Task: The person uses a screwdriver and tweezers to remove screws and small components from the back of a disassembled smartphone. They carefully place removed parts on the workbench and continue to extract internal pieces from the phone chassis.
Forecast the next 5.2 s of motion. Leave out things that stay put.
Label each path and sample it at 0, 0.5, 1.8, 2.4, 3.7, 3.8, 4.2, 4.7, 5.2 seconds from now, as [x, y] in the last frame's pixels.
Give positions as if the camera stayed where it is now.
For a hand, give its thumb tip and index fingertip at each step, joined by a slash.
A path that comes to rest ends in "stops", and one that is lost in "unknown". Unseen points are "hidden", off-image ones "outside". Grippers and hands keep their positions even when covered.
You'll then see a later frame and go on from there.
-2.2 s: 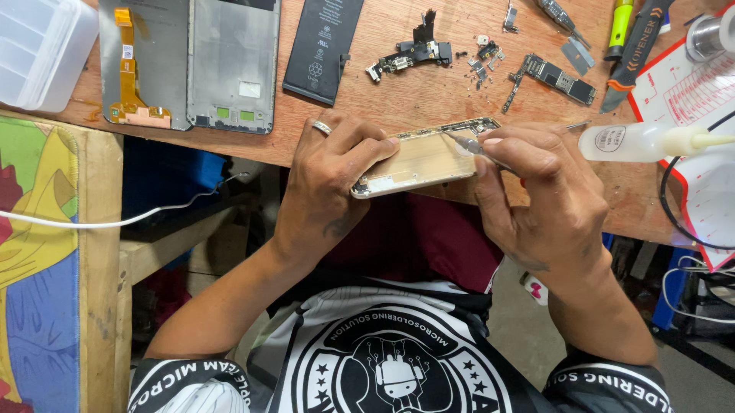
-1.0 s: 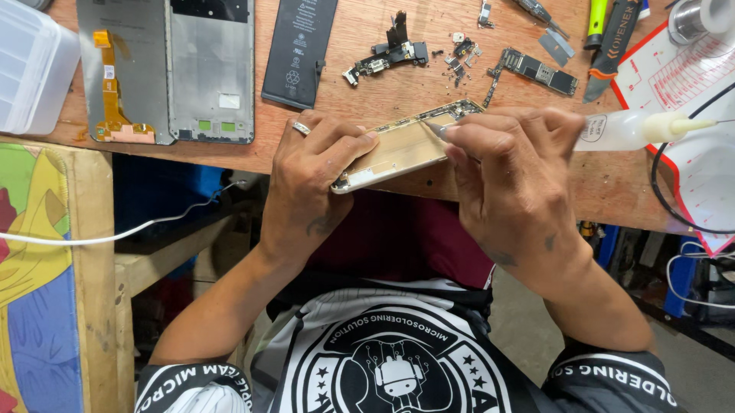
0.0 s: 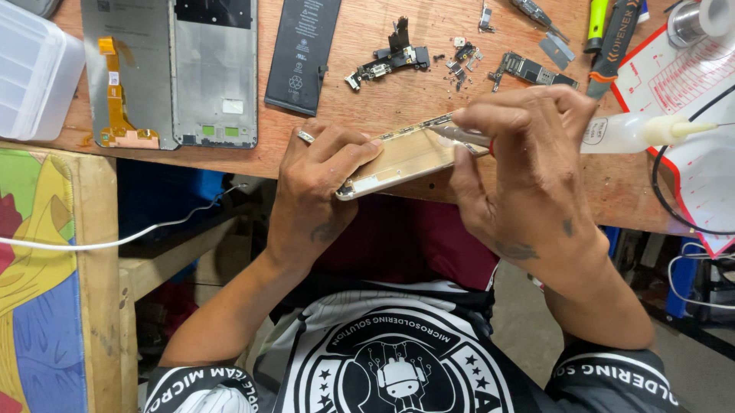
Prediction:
gold smartphone chassis: [408, 156] [407, 155] [413, 159] [410, 155] [416, 87] [436, 107] [443, 121] [410, 121] [383, 119]
silver screwdriver with red cap: [471, 138] [488, 136] [524, 141] [515, 150] [578, 166] [580, 166] [570, 170] [559, 170] [547, 139]
left hand: [356, 181]/[376, 146] [363, 177]/[376, 143] [385, 185]/[374, 146] [390, 206]/[364, 135] [368, 122]/[353, 128] [368, 143]/[368, 141] [364, 159]/[385, 158] [353, 158]/[334, 153] [347, 144]/[308, 123]
right hand: [457, 146]/[476, 126] [457, 133]/[481, 114] [498, 138]/[546, 109] [495, 152]/[540, 117] [561, 161]/[611, 147] [559, 158]/[610, 148] [550, 165]/[604, 152] [541, 166]/[592, 155] [519, 146]/[600, 106]

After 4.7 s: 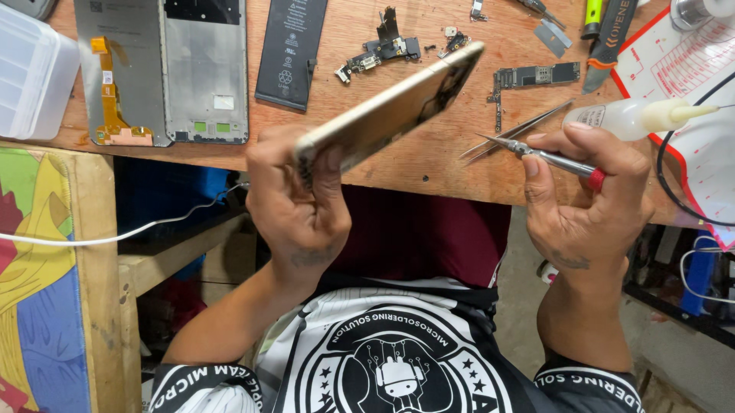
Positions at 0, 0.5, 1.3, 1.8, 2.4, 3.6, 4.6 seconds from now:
gold smartphone chassis: [390, 110] [367, 111] [380, 114] [379, 117] [378, 116] stops
silver screwdriver with red cap: [549, 157] [533, 126] [483, 97] [465, 91] stops
left hand: [334, 150]/[315, 145] [331, 137]/[292, 116] [330, 130]/[303, 125] [333, 134]/[303, 129] [330, 130]/[303, 124] [331, 124]/[305, 123] [330, 125]/[304, 116]
right hand: [532, 154]/[582, 141] [506, 134]/[585, 89] [456, 103]/[499, 51] [435, 109]/[462, 41] [440, 115]/[469, 38] [442, 96]/[466, 47] [444, 98]/[467, 44]

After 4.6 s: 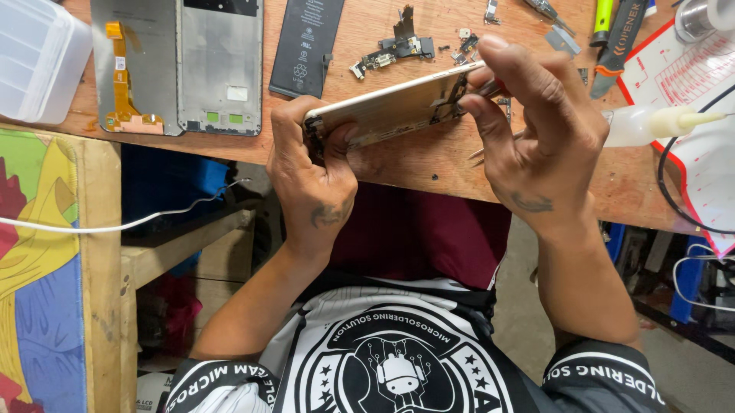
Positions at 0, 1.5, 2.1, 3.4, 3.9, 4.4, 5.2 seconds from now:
silver screwdriver with red cap: [485, 91] [476, 85] [461, 94] [470, 84] [472, 84] [465, 80] [468, 90]
right hand: [464, 98]/[495, 44] [449, 89]/[487, 31] [457, 96]/[460, 58] [443, 93]/[468, 50] [446, 91]/[471, 47] [440, 87]/[466, 46] [444, 99]/[462, 48]

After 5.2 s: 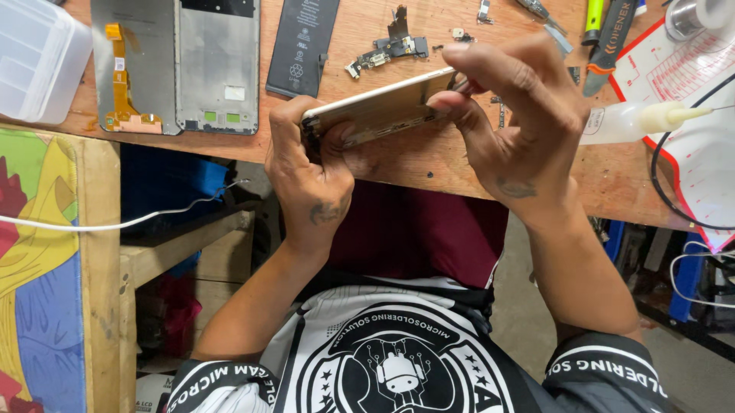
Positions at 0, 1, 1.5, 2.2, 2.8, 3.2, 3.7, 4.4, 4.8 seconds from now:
silver screwdriver with red cap: [462, 88] [458, 93] [459, 93] [465, 93] [488, 97] [457, 104] [457, 101] [454, 97] [447, 87]
right hand: [438, 98]/[454, 47] [432, 110]/[456, 52] [445, 100]/[469, 38] [445, 106]/[483, 45] [461, 107]/[515, 46] [437, 115]/[472, 60] [434, 110]/[471, 53] [428, 104]/[464, 47] [417, 98]/[454, 45]

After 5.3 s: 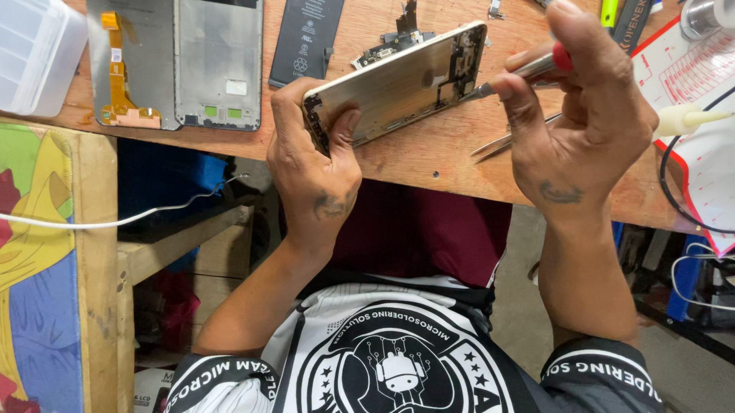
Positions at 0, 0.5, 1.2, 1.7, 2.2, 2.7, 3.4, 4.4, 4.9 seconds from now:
silver screwdriver with red cap: [523, 73] [529, 75] [540, 62] [542, 73] [526, 108] [479, 156] [510, 146] [520, 140] [573, 143]
metal tweezers: [501, 143] [501, 143] [501, 143] [501, 143] [501, 143] [501, 143] [501, 143] [501, 143] [532, 128]
left hand: [355, 105]/[325, 89] [355, 104]/[322, 71] [356, 105]/[326, 79] [356, 101]/[324, 75] [355, 105]/[323, 76] [358, 99]/[318, 65] [359, 101]/[316, 65] [360, 102]/[317, 65] [358, 105]/[313, 58]
right hand: [496, 79]/[558, 22] [514, 82]/[579, 31] [533, 61]/[581, 21] [538, 61]/[588, 44] [509, 106]/[567, 91] [471, 170]/[512, 184] [512, 152]/[557, 158] [520, 141]/[567, 143] [559, 131]/[610, 120]

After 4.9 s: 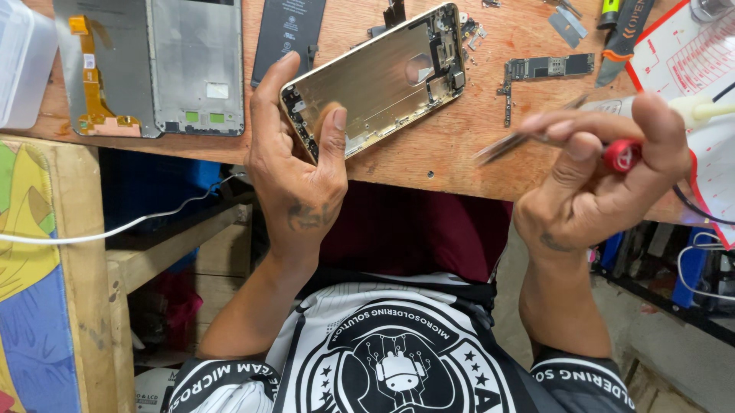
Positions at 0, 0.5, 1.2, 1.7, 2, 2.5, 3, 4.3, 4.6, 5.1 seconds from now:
gold smartphone chassis: [374, 83] [372, 82] [378, 84] [372, 92] [376, 92] [376, 91] [376, 93] [377, 99] [383, 101] [377, 97]
silver screwdriver with red cap: [568, 142] [476, 76] [479, 77] [609, 81] [591, 72] [460, 98] [462, 75] [468, 137] stops
metal tweezers: [524, 133] hidden hidden [549, 143] [554, 125] [564, 95] stops
left hand: [342, 107]/[293, 59] [341, 115]/[298, 77] [346, 115]/[300, 76] [343, 122]/[300, 65] [344, 116]/[313, 71] [347, 115]/[314, 64] [349, 113]/[314, 68] [356, 120]/[302, 64] [376, 148]/[307, 62] [447, 159]/[444, 112]
right hand: [554, 130]/[608, 118] [452, 82]/[479, 60] [463, 69]/[485, 42] [553, 64]/[580, 53] [539, 87]/[562, 66] [477, 101]/[455, 71] [480, 84]/[475, 79] [478, 136]/[458, 104] stops

